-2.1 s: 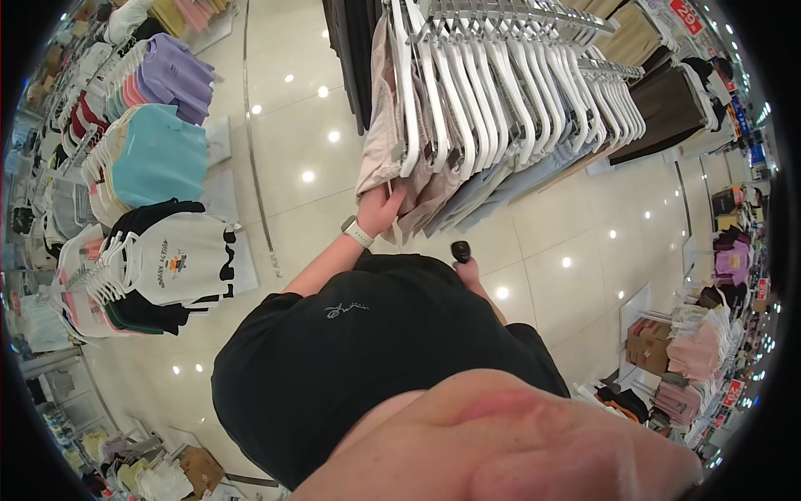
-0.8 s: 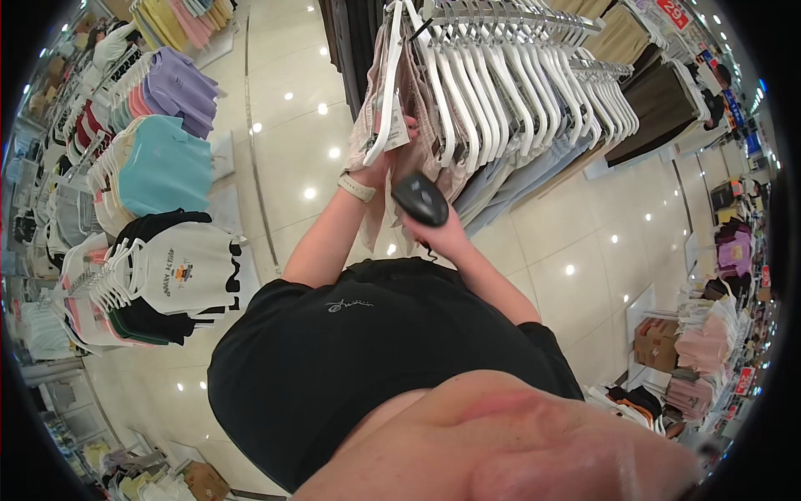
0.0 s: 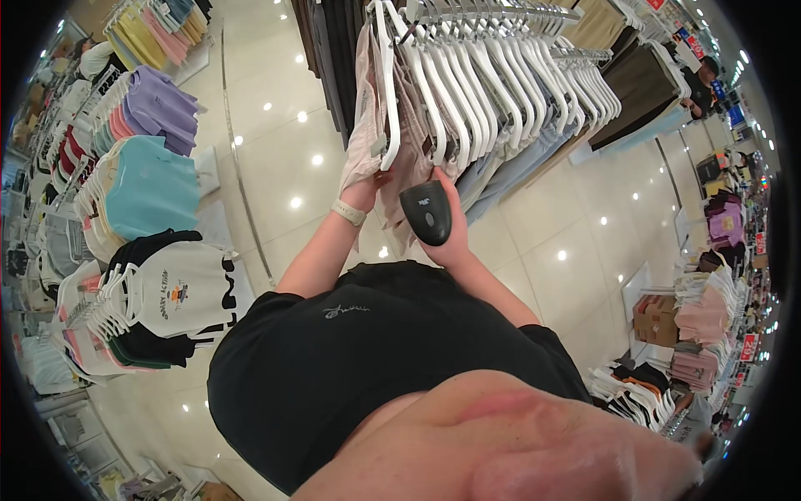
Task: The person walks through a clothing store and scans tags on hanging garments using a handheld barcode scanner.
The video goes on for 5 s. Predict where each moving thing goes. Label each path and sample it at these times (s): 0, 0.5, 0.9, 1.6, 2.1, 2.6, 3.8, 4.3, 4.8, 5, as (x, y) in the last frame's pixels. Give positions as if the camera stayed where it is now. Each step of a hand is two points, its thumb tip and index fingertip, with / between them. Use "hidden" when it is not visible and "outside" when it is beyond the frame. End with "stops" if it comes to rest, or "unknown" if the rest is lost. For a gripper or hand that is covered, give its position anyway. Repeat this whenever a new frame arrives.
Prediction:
black handheld barcode scanner: (427, 212) (405, 207) (387, 199) (412, 172) (412, 166) (445, 225) (435, 215) (459, 222) (467, 204) (468, 197)
pink shorts on white hanger: (392, 106) (391, 110) (373, 108) (361, 110) (374, 103) stops
pink shorts on white hanger: (433, 106) (411, 111) (382, 110) (373, 110) (389, 104) stops
pink shorts on white hanger: (454, 106) (454, 106) (454, 106) (454, 106) (454, 106) (442, 108) (410, 104) (402, 119) (407, 109) (407, 109)
pink shorts on white hanger: (469, 104) (469, 104) (469, 104) (469, 104) (469, 104) (469, 104) (469, 104) (469, 104) (443, 99) (417, 108)
left hand: (378, 150)/(385, 145) (407, 196)/(416, 173) (401, 152)/(395, 132) (378, 136)/(381, 126) (387, 142)/(377, 119) (390, 136)/(386, 115) (416, 211)/(420, 208) (433, 193)/(441, 192) (414, 182)/(421, 185) (422, 180)/(410, 178)
right hand: (416, 222)/(435, 173) (394, 231)/(408, 170) (377, 229)/(379, 170) (401, 194)/(411, 167) (393, 186)/(403, 168) (426, 212)/(454, 186) (432, 231)/(411, 197) (464, 232)/(442, 209) (450, 201)/(443, 173) (448, 199)/(454, 150)

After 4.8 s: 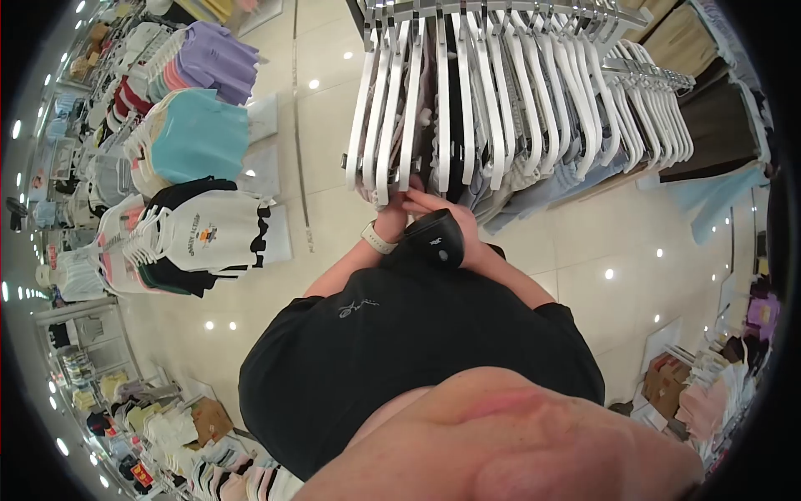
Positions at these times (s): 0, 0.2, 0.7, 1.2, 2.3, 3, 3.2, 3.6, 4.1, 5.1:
black handheld barcode scanner: (434, 238) (441, 230) (428, 200) (432, 175) (396, 238) (443, 227) (456, 224) (456, 216) (447, 177) (445, 97)
black shorts on white hanger: (443, 118) (451, 116) (458, 121) (458, 121) (426, 123) (416, 126) (418, 125) (425, 118) (411, 115) (400, 117)
left hand: (410, 189)/(420, 192) (421, 188)/(412, 181) (430, 163)/(434, 150) (409, 167)/(407, 144) (428, 209)/(430, 210) (439, 201)/(442, 200) (436, 186)/(439, 185) (448, 146)/(439, 126) (428, 111)/(429, 87) (428, 114)/(412, 79)
right hand: (418, 229)/(414, 198) (422, 225)/(435, 174) (416, 209)/(428, 172) (415, 198)/(424, 180) (392, 245)/(386, 219) (439, 246)/(429, 196) (453, 243)/(443, 206) (450, 236)/(446, 194) (434, 190)/(440, 158) (433, 115)/(443, 91)

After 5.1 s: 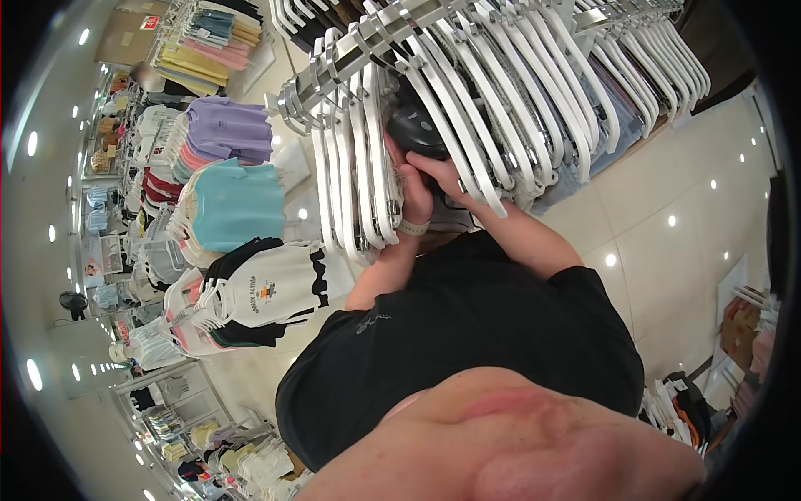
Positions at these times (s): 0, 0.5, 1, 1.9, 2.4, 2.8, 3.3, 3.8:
black handheld barcode scanner: (418, 133) (417, 129) (407, 125) (498, 250) (459, 259) (456, 255) (464, 191) (468, 194)
black shorts on white hanger: (377, 175) (372, 173) (372, 181) (396, 169) stops
black shorts on white hanger: (451, 138) (451, 138) (451, 138) (434, 148) (417, 153) (412, 149) (417, 149) hidden
left hand: (402, 163)/(380, 126) (405, 137)/(372, 112) (391, 154)/(373, 132) (480, 229)/(476, 238) (472, 206)/(473, 192) (451, 166)/(467, 152) (439, 166)/(450, 157) unknown
right hand: (412, 157)/(416, 127) (418, 163)/(425, 114) (416, 169)/(419, 132) (488, 262)/(485, 232) (463, 275)/(443, 244) (461, 278)/(431, 240) (454, 220)/(456, 180) (447, 216)/(455, 197)

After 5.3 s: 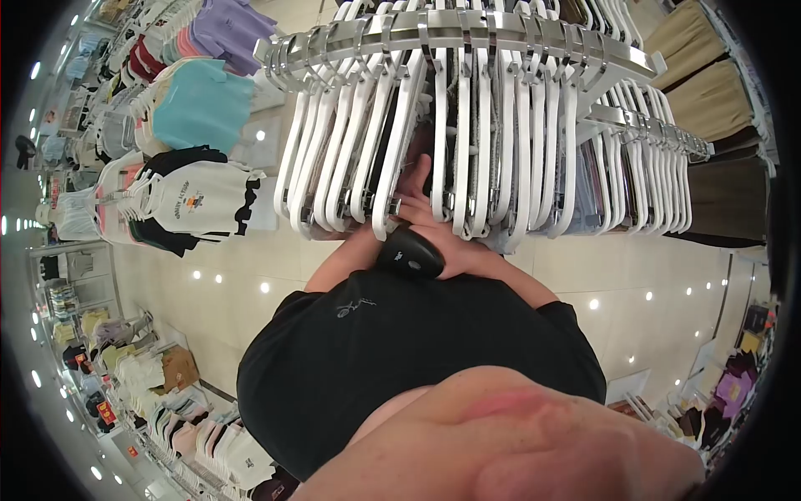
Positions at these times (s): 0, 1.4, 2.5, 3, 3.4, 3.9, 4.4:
black handheld barcode scanner: (411, 254) (426, 182) (426, 259) (408, 255) (415, 246) (452, 238) (443, 194)
black shorts on white hanger: (394, 153) (374, 152) (383, 167) stops
gray shorts on white hanger: (441, 148) (441, 148) (441, 148) (412, 153) (401, 149) stops
right hand: (408, 272)/(388, 229) (404, 201)/(428, 169) (416, 253)/(434, 234) (405, 259)/(408, 236) (413, 263)/(401, 230) (451, 257)/(447, 226) (429, 215)/(442, 180)

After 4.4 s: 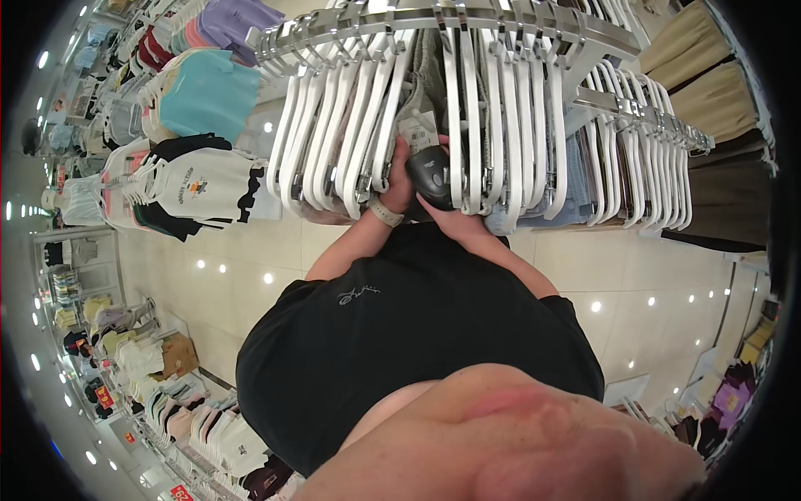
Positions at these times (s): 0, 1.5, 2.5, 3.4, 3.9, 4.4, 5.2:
black handheld barcode scanner: (431, 175) (432, 249) (427, 239) (444, 183) (453, 258) (413, 258) (444, 246)
gray shorts on white hanger: (453, 130) (431, 141) (411, 138) (411, 132) (435, 136) (421, 133) (421, 133)
gray shorts on white hanger: (473, 130) (473, 130) (473, 130) (473, 130) (464, 141) (433, 139) (432, 124)
left hand: (398, 136)/(438, 134) (440, 220)/(450, 211) (446, 198)/(456, 188) (428, 182)/(431, 166) (445, 206)/(450, 210) (439, 225)/(451, 216) (469, 134)/(467, 112)
right hand: (416, 197)/(430, 162) (432, 244)/(439, 219) (429, 261)/(418, 231) (423, 205)/(431, 182) (443, 241)/(464, 219) (403, 263)/(408, 232) (438, 263)/(425, 225)

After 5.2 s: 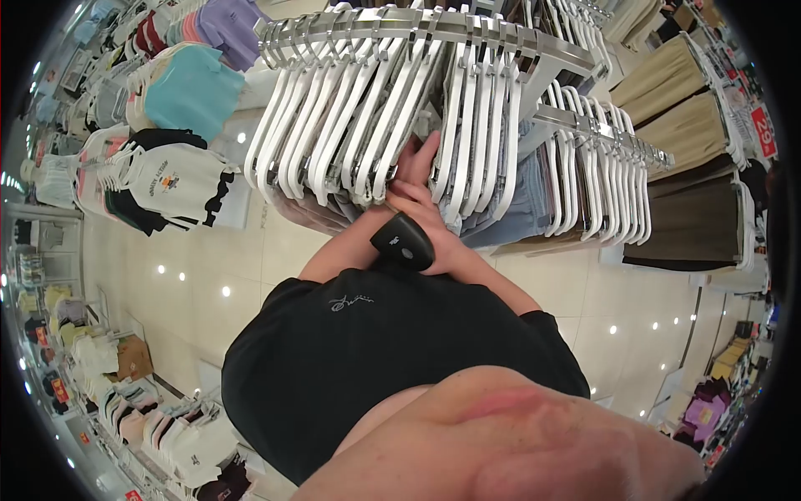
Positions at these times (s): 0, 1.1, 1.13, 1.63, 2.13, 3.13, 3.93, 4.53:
black handheld barcode scanner: (403, 242) (432, 183) (432, 184) (406, 239) (400, 248) (450, 212) (448, 178) (462, 190)
gray shorts on white hanger: (400, 128) (415, 131) (414, 132) (410, 142) (411, 133) stops
gray-blue shorts on white hanger: (451, 132) (451, 132) (451, 132) (451, 132) (445, 145) (427, 130) (424, 128) (442, 126)
left hand: (434, 142)/(434, 124) (414, 173)/(417, 154) (414, 174)/(418, 155) (416, 173)/(428, 185) (425, 208)/(442, 201) (443, 156)/(457, 156) (424, 165)/(436, 157) (436, 149)/(447, 137)
right hand: (397, 259)/(386, 219) (408, 195)/(418, 183) (407, 198)/(417, 185) (387, 245)/(395, 232) (385, 232)/(436, 205) (443, 231)/(443, 196) (430, 199)/(437, 170) (435, 204)/(447, 185)

